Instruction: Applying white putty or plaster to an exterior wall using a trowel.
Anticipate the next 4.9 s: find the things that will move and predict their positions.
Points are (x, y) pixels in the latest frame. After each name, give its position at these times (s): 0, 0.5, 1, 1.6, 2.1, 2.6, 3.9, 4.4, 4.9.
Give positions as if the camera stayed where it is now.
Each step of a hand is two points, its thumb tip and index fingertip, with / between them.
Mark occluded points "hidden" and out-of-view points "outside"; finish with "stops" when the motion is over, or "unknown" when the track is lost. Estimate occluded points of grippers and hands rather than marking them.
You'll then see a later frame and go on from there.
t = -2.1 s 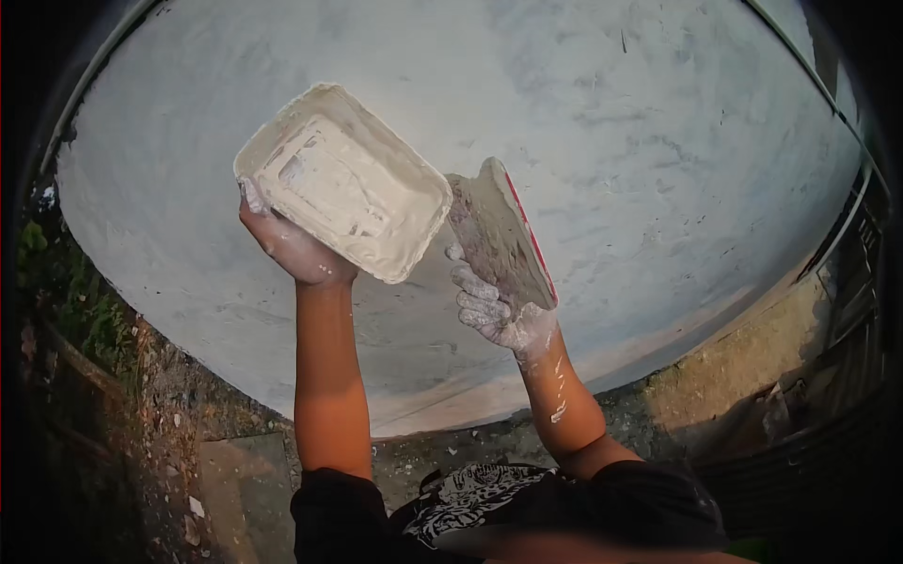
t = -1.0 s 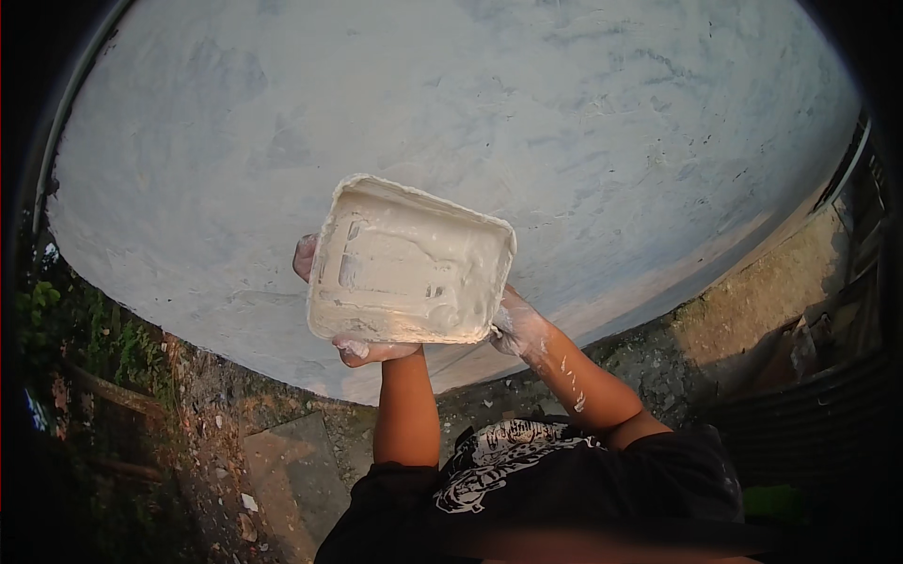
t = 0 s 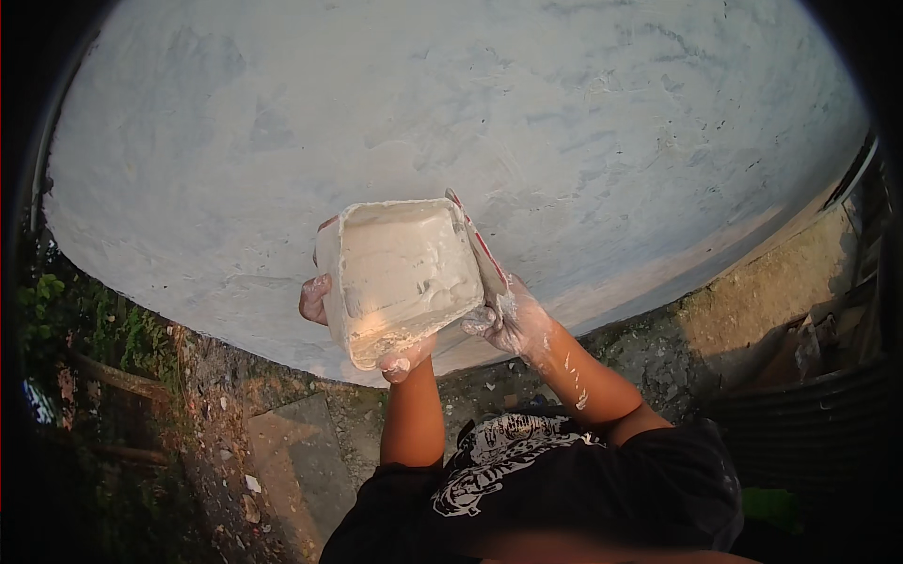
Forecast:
rectangular plastic putty tub: (401, 278) (388, 270) (364, 271) (360, 295) (366, 296) (366, 283) (371, 281) (381, 280) (377, 241)
flat putty trowel: (480, 248) (511, 246) (518, 239) (466, 340) (461, 330) (458, 294) (441, 285) (434, 273) (441, 186)
left hand: (364, 385)/(302, 275) (316, 344)/(296, 275) (318, 302)/(302, 242) (347, 351)/(288, 273) (334, 358)/(299, 275) (318, 324)/(311, 257) (330, 301)/(326, 255) (348, 295)/(343, 252) (288, 238)/(319, 182)
right hand: (478, 263)/(453, 266) (523, 249)/(512, 248) (550, 252)/(549, 234) (520, 348)/(480, 335) (515, 354)/(481, 336) (504, 318)/(475, 300) (488, 303)/(456, 285) (488, 288)/(449, 275) (507, 190)/(479, 178)

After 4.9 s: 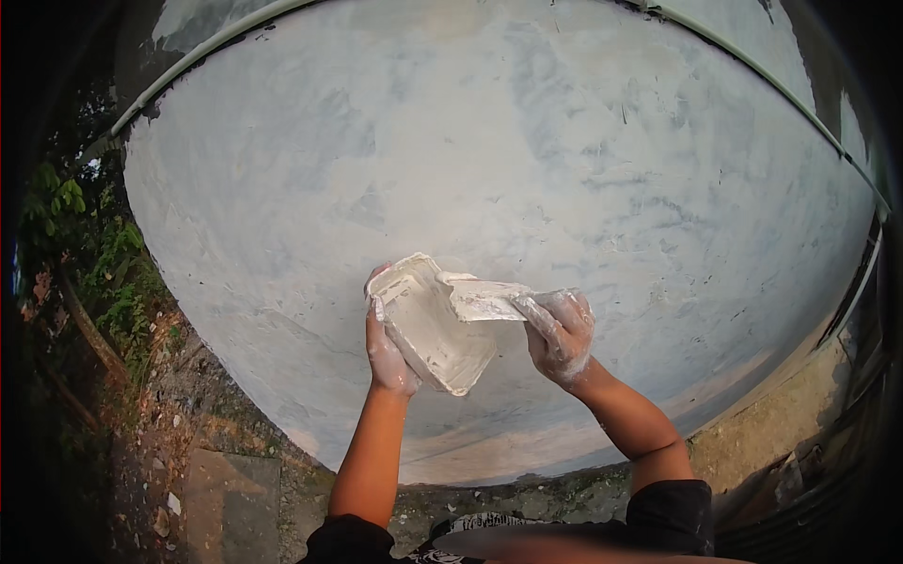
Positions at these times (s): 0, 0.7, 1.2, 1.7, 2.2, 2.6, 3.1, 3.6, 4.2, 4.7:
rectangular plastic putty tub: (430, 326) (492, 80) (504, 27) (501, 39) (498, 45) (494, 40) (493, 33) (498, 37) stops
flat putty trowel: (491, 299) outside outside outside outside outside outside outside outside outside
left hand: (367, 295)/(400, 266) (437, 21)/(441, 14) (477, 27)/(431, 4) (470, 40)/(435, 15) (465, 45)/(436, 18) (458, 45)/(424, 14) (450, 30)/(422, 11) (457, 34)/(429, 13) stops
right hand: (533, 314)/(520, 299) outside outside outside outside outside outside outside outside outside

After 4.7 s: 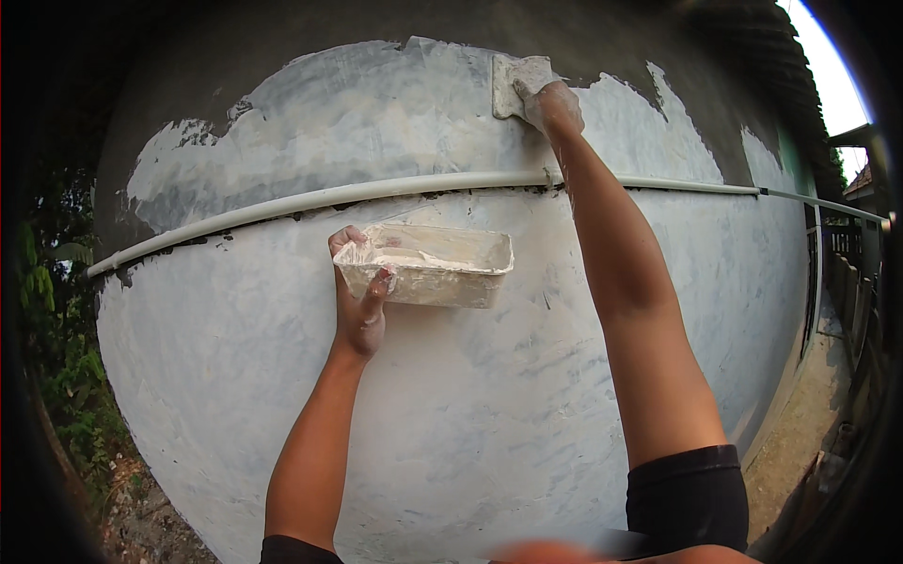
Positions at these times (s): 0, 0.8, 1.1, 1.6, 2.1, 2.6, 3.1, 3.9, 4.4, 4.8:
rectangular plastic putty tub: (426, 265) (423, 266) (432, 263) (434, 265) (433, 266) (422, 271) (428, 266) (429, 276) (413, 283) (411, 299)
flat putty trowel: (521, 86) (496, 69) (605, 94) (495, 63) (524, 48) (514, 61) (527, 68) (508, 67) (473, 92) (526, 94)
left hand: (391, 268)/(363, 237) (385, 269)/(363, 237) (399, 268)/(371, 237) (403, 268)/(374, 236) (399, 269)/(372, 238) (385, 276)/(359, 239) (397, 273)/(369, 239) (399, 281)/(371, 242) (368, 296)/(350, 247) (389, 318)/(356, 256)
right hand: (528, 95)/(544, 96) (515, 80)/(524, 72) (610, 101)/(625, 100) (494, 67)/(516, 66) (537, 59)/(549, 54) (532, 72)/(539, 64) (528, 77)/(556, 75) (524, 79)/(536, 75) (482, 102)/(506, 102) (526, 104)/(553, 103)

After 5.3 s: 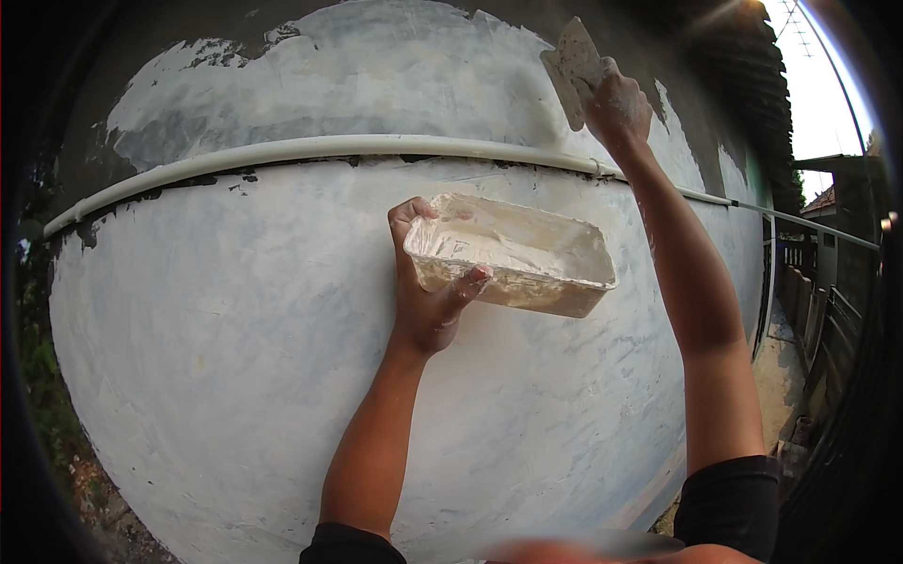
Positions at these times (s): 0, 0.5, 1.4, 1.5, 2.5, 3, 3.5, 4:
rectangular plastic putty tub: (509, 255) (508, 255) (346, 277) (305, 292) (133, 339) (135, 367) (79, 367) (104, 346)
flat putty trowel: (571, 70) (573, 89) (534, 61) (450, 40) outside (279, 1) (309, 35) (245, 5)
left hand: (494, 271)/(433, 211) (488, 264)/(430, 212) (340, 303)/(256, 246) (298, 316)/(222, 267) (158, 377)/(65, 324) (158, 403)/(70, 351) unknown
right hand: (585, 85)/(600, 76) (580, 98)/(595, 92) (536, 71)/(558, 70) (454, 52)/(481, 50) (243, 22)/(246, 25) (282, 34)/(286, 32) (332, 31)/(337, 31) (257, 27)/(264, 27)

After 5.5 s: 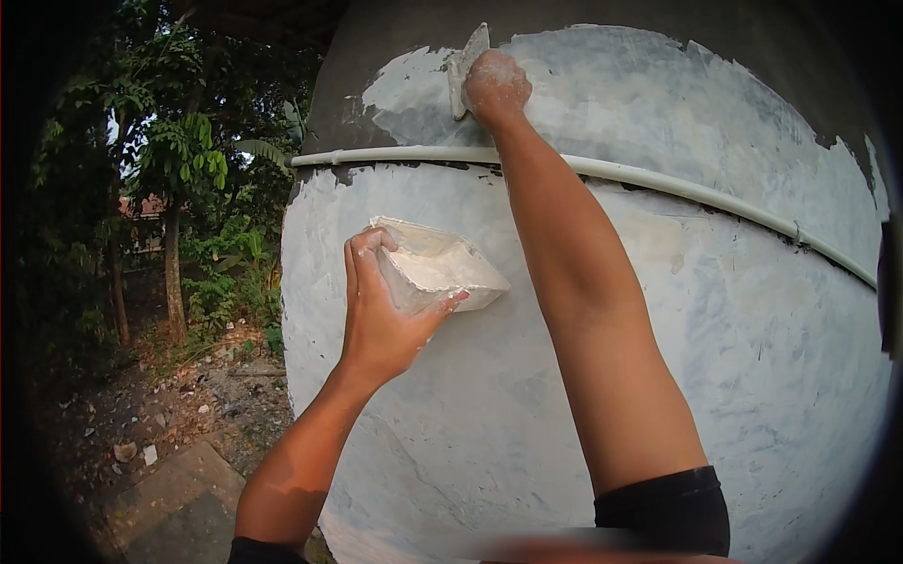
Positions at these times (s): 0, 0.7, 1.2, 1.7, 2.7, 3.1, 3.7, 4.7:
rectangular plastic putty tub: (435, 266) (355, 267) (420, 306) (465, 300) (442, 294) (470, 343) (588, 501) (545, 557)
flat putty trowel: (467, 69) (503, 43) (683, 85) (621, 66) (590, 50) (759, 105) (727, 460) outside
left hand: (442, 292)/(394, 242) (371, 301)/(297, 242) (427, 345)/(356, 283) (465, 344)/(402, 277) (439, 335)/(379, 272) (466, 378)/(405, 316) (542, 497)/(550, 445) (515, 549)/(531, 521)
right hand: (483, 71)/(487, 67) (534, 73)/(537, 66) (705, 103)/(710, 99) (630, 77)/(648, 78) (611, 57)/(614, 63) (780, 119)/(783, 122) (742, 458)/(735, 452) outside

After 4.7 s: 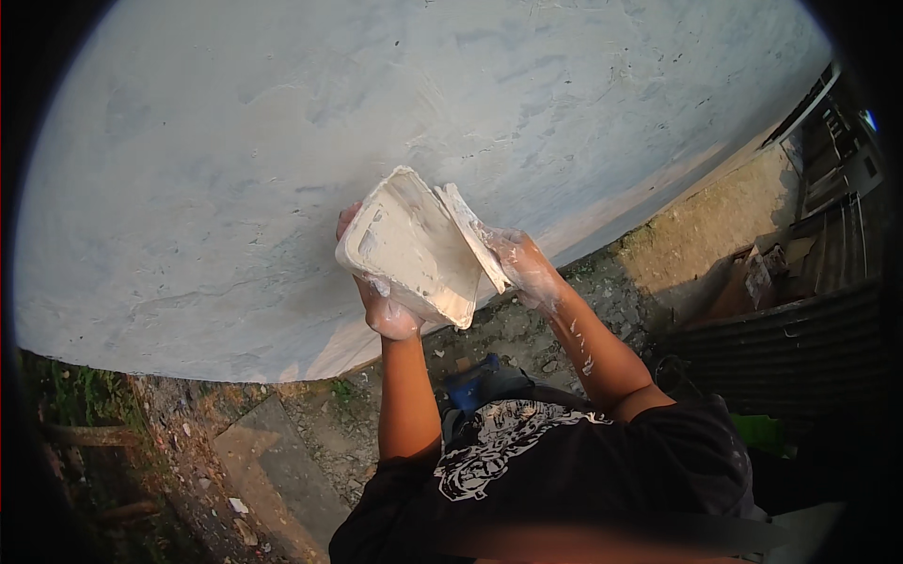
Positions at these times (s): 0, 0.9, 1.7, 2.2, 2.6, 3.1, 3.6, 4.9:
rectangular plastic putty tub: (411, 250) (438, 226) (397, 227) (379, 268) (330, 300) (328, 322) (292, 358) (316, 428)
flat putty trowel: (473, 237) (510, 194) (537, 125) (550, 126) (491, 99) (454, 127) (415, 129) (333, 400)
left hand: (363, 274)/(354, 220) (415, 254)/(382, 201) (361, 274)/(345, 233) (347, 299)/(339, 257) (296, 326)/(298, 287) (290, 345)/(291, 307) (264, 388)/(260, 355) (300, 446)/(292, 421)
right hand: (483, 231)/(468, 240) (522, 216)/(532, 199) (525, 141)/(539, 130) (544, 134)/(553, 132) (493, 118)/(508, 114) (453, 146)/(466, 135) (417, 145)/(441, 144) (344, 387)/(331, 383)

